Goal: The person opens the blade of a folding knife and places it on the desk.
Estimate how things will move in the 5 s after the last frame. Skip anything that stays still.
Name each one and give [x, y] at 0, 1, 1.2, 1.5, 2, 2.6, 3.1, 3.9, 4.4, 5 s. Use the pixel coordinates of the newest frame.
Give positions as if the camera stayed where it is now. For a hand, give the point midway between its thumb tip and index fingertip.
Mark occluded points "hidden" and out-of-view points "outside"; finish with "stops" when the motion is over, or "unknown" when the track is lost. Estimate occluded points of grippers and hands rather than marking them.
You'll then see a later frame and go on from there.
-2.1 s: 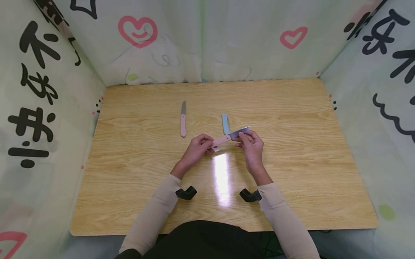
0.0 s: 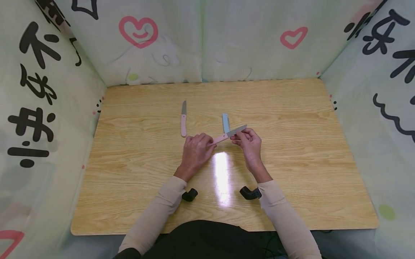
pink folding knife: [224, 137] [217, 119] [216, 118] [214, 125] [215, 125] [215, 124] [212, 122] [206, 119] [204, 118] [203, 118]
left hand: [219, 143] [215, 130] [216, 130] [214, 129] [225, 133] [228, 138] [222, 135] [215, 132] stops

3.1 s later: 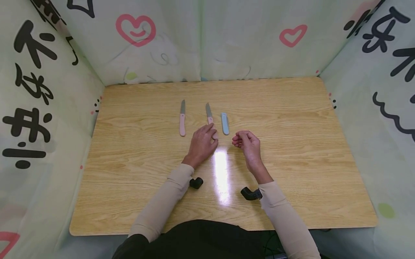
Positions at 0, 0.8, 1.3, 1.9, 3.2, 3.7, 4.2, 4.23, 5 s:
pink folding knife: [211, 121] [205, 118] [203, 117] stops
left hand: [221, 135] [214, 131] [212, 131] [211, 131] [230, 130] [234, 133] [233, 134] [233, 134] [230, 128]

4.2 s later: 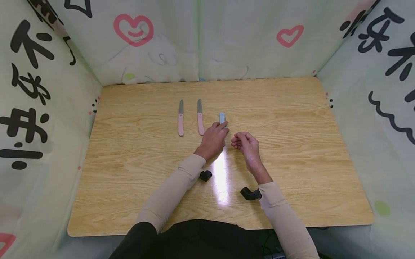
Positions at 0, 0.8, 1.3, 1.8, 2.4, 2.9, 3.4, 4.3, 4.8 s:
light blue folding knife: [222, 120] [222, 120] [222, 120] [222, 120] [221, 124] [220, 126] [221, 135] [215, 133] [212, 135]
left hand: [231, 134] [229, 128] [222, 122] [217, 121] [215, 122] [217, 125] [229, 135] [223, 129] [220, 128]
right hand: [242, 135] [238, 132] [233, 127] [227, 124] [225, 124] [223, 124] [225, 128] [224, 133] [222, 134]

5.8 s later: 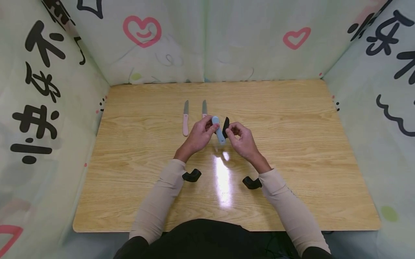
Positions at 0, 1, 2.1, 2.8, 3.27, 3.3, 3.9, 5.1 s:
light blue folding knife: [220, 134] [217, 134] [212, 137] [212, 138] [212, 138] [212, 138] [212, 137] [222, 139]
left hand: [224, 123] [219, 122] [213, 122] [213, 121] [213, 121] [213, 121] [212, 121] [219, 131]
right hand: [232, 131] [234, 132] [232, 132] [233, 131] [232, 131] [232, 131] [233, 130] [242, 128]

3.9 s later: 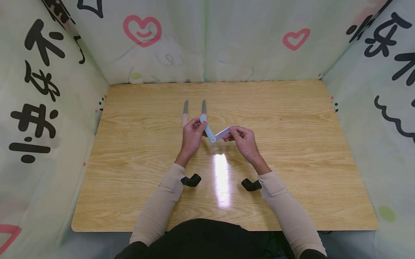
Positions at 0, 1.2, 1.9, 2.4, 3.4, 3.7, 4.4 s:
light blue folding knife: [212, 137] [222, 139] [223, 137] [222, 133] [224, 130] [224, 128] [222, 116]
left hand: [212, 121] [218, 131] [216, 136] [216, 139] [225, 142] [227, 140] [221, 138]
right hand: [233, 130] [241, 128] [243, 127] [243, 125] [228, 132] [226, 134] [228, 120]

